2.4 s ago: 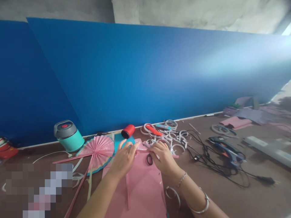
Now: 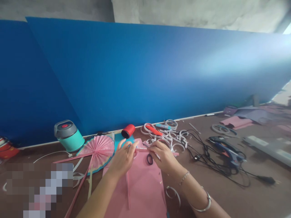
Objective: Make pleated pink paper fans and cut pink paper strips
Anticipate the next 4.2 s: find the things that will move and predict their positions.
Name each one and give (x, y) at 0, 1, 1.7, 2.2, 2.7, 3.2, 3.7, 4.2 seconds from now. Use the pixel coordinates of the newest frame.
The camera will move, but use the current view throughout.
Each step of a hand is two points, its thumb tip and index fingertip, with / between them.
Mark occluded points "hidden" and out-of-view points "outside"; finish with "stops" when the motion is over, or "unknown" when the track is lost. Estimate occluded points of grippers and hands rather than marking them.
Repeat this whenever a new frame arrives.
left hand: (134, 150)/(139, 142) (134, 150)/(140, 142) (135, 150)/(140, 146) (136, 153)/(141, 153) (137, 154)/(142, 153) stops
right hand: (152, 151)/(147, 151) (151, 152)/(146, 152) (151, 151)/(147, 151) (153, 152)/(149, 149) (154, 156)/(149, 149) (152, 158)/(150, 162) (152, 159)/(148, 154) (150, 161)/(150, 156)

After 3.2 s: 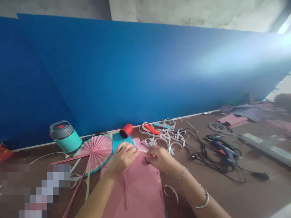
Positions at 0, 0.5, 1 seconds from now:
right hand: (150, 158)/(149, 161) (150, 158)/(147, 153) (148, 160)/(148, 155)

